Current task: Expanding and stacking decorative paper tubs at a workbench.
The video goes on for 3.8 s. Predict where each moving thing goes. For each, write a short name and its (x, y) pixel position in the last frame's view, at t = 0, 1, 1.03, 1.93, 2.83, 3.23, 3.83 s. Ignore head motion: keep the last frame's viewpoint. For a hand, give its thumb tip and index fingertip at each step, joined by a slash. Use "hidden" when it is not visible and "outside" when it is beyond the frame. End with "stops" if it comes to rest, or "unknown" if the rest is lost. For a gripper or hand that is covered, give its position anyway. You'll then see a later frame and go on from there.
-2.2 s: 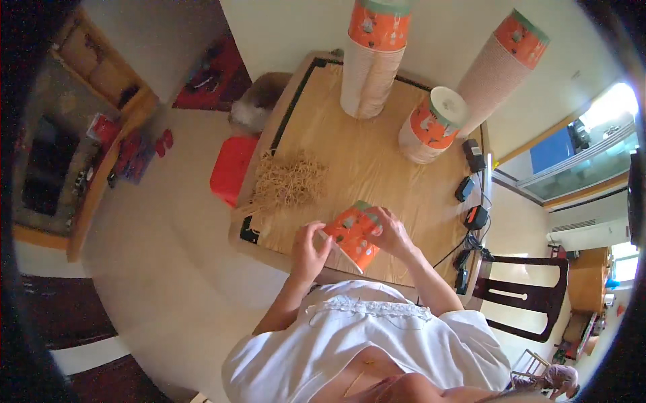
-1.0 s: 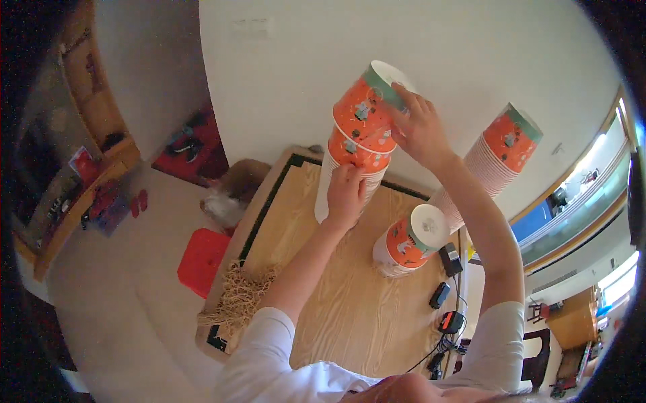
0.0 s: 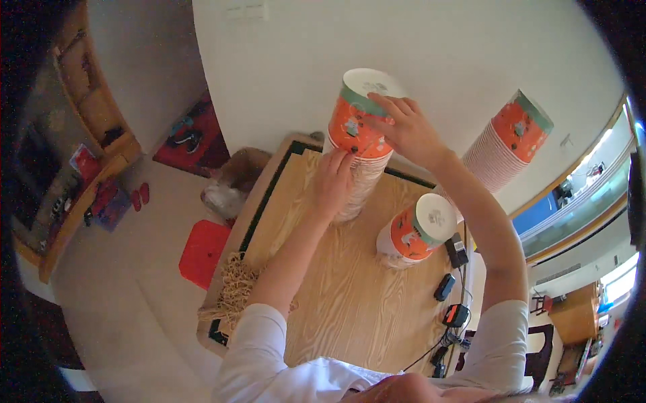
orange paper tub with green band: (423, 227) (424, 226) (424, 226) (360, 320) (363, 331) (379, 328) (367, 311)
orange paper tub with green band: hidden hidden hidden (308, 385) (316, 364) (326, 364) (310, 371)
left hand: (347, 170)/(351, 154) (312, 308)/(312, 303) (310, 313)/(310, 308) (303, 314)/(322, 310) (319, 340)/(321, 329) (329, 344)/(331, 335) (320, 321)/(326, 310)
right hand: (387, 134)/(368, 119) (436, 229)/(438, 226) (437, 229)/(439, 225) (395, 337)/(402, 335) (390, 344)/(396, 342) (405, 341)/(411, 339) (394, 325)/(399, 320)

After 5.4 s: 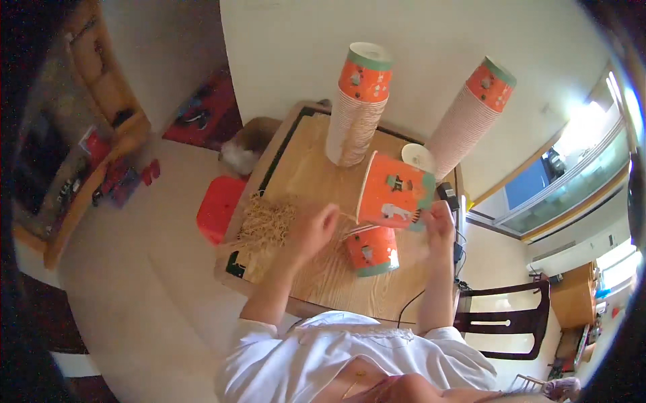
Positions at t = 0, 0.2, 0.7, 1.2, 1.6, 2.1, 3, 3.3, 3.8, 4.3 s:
orange paper tub with green band: (396, 192) (377, 221) (368, 195) (343, 213) (347, 225) (356, 237) (360, 247) (344, 204) (330, 201) (314, 196)
left hand: (339, 221)/(337, 218) (314, 178)/(305, 177) (357, 209)/(360, 194) (343, 233)/(340, 225) (348, 238)/(348, 230) (346, 230)/(348, 220) (349, 228)/(353, 222) (352, 247)/(357, 234) (330, 213)/(331, 204) (345, 229)/(349, 204)
right hand: (423, 212)/(429, 214) (411, 238)/(417, 233) (380, 234)/(385, 231) (387, 221)/(397, 204) (366, 233)/(366, 227) (366, 233)/(364, 227) (365, 241)/(364, 232) (383, 209)/(385, 196) (369, 219)/(374, 201) (340, 225)/(356, 209)

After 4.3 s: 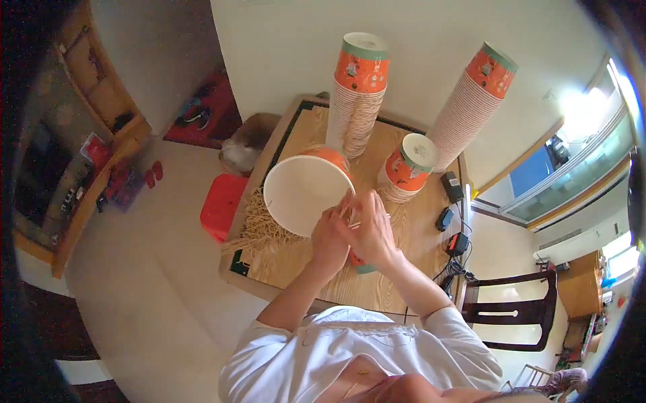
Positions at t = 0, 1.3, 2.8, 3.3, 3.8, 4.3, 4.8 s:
orange paper tub with green band: (311, 191) (355, 195) (380, 26) (364, 45) (361, 56) stops
left hand: (345, 224)/(347, 198) (345, 216)/(342, 198) (362, 100)/(361, 90) (360, 107)/(362, 101) (361, 108)/(363, 101) (351, 108)/(356, 94) (353, 102)/(356, 89)
right hand: (338, 221)/(354, 204) (369, 208)/(368, 199) (406, 43)/(395, 21) (390, 58)/(376, 32) (383, 64)/(364, 40) (382, 64)/(364, 40) (379, 70)/(362, 43)

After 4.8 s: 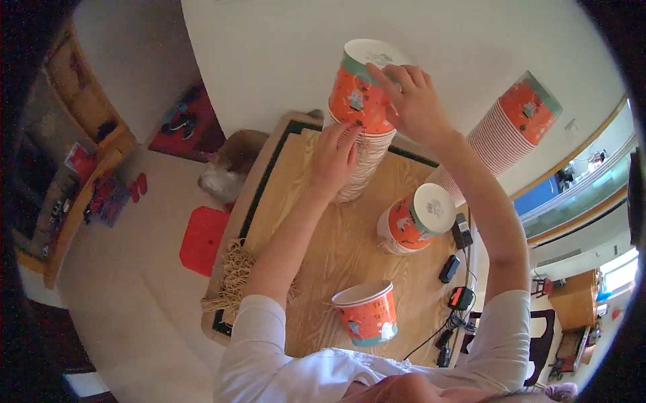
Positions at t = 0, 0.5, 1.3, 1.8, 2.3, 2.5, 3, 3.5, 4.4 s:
orange paper tub with green band: (366, 313) (366, 313) (371, 318) (366, 355) (354, 322) (357, 322) (380, 325) (358, 321) (353, 315)
orange paper tub with green band: hidden hidden hidden hidden (319, 319) (320, 317) (327, 315) (311, 315) (305, 298)
left hand: (352, 147)/(357, 130) (350, 146)/(354, 132) (360, 298)/(362, 287) (358, 348)/(357, 329) (316, 323)/(324, 324) (315, 317)/(324, 315) (302, 311)/(309, 310) (313, 311)/(317, 301) (293, 285)/(304, 273)
right hand: (393, 105)/(371, 66) (389, 110)/(374, 83) (400, 225)/(398, 215) (377, 308)/(379, 301) (382, 319)/(385, 322) (387, 315)/(391, 316) (410, 309)/(411, 312) (388, 301)/(393, 295) (392, 280)/(394, 280)

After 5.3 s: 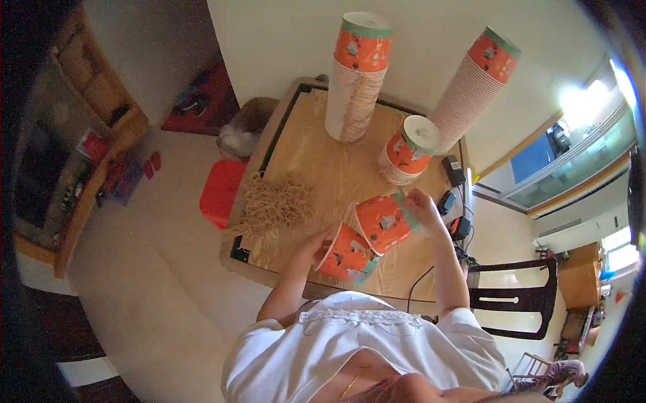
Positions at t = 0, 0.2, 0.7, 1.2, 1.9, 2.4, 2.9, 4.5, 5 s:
orange paper tub with green band: (387, 220) (394, 212) (405, 213) (410, 213) stops
orange paper tub with green band: (347, 255) (357, 268) (347, 245) (373, 197) (364, 184) (360, 189) (349, 186) (350, 210) (338, 216)
left hand: (332, 222)/(332, 227) (355, 264)/(352, 250) (327, 239)/(329, 236) (339, 240)/(336, 235) (316, 211)/(317, 199) (344, 206)/(346, 194) (354, 211)/(344, 190) (330, 213)/(333, 208) (364, 258)/(363, 222)
right hand: (405, 202)/(408, 203) (407, 200)/(412, 200) (389, 219)/(395, 209) (393, 213)/(400, 213) (407, 198)/(402, 189) (389, 192)/(394, 181) (371, 193)/(376, 189) (368, 220)/(365, 213) (375, 189)/(370, 186)

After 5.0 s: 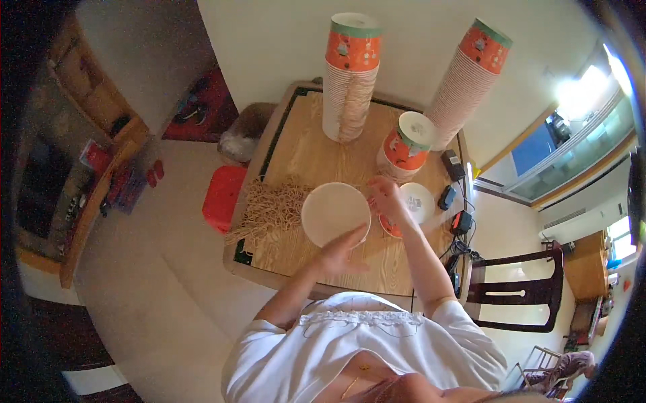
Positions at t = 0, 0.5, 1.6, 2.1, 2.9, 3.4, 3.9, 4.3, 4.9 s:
orange paper tub with green band: (336, 216) (336, 220) (340, 219) (336, 211) (335, 214) (337, 184) (352, 141) (392, 29) (374, 11)
left hand: (364, 257)/(361, 221) (344, 232)/(343, 227) (330, 225)/(330, 220) (333, 230)/(328, 221) (335, 224)/(328, 217) (351, 209)/(349, 198) (366, 176)/(366, 164) (403, 67)/(390, 53) (401, 40)/(405, 38)
right hand: (372, 188)/(367, 185) (349, 219)/(348, 210) (338, 233)/(340, 227) (338, 231)/(339, 226) (347, 227)/(346, 221) (363, 194)/(368, 176) (398, 151)/(401, 125) (450, 47)/(445, 31) outside

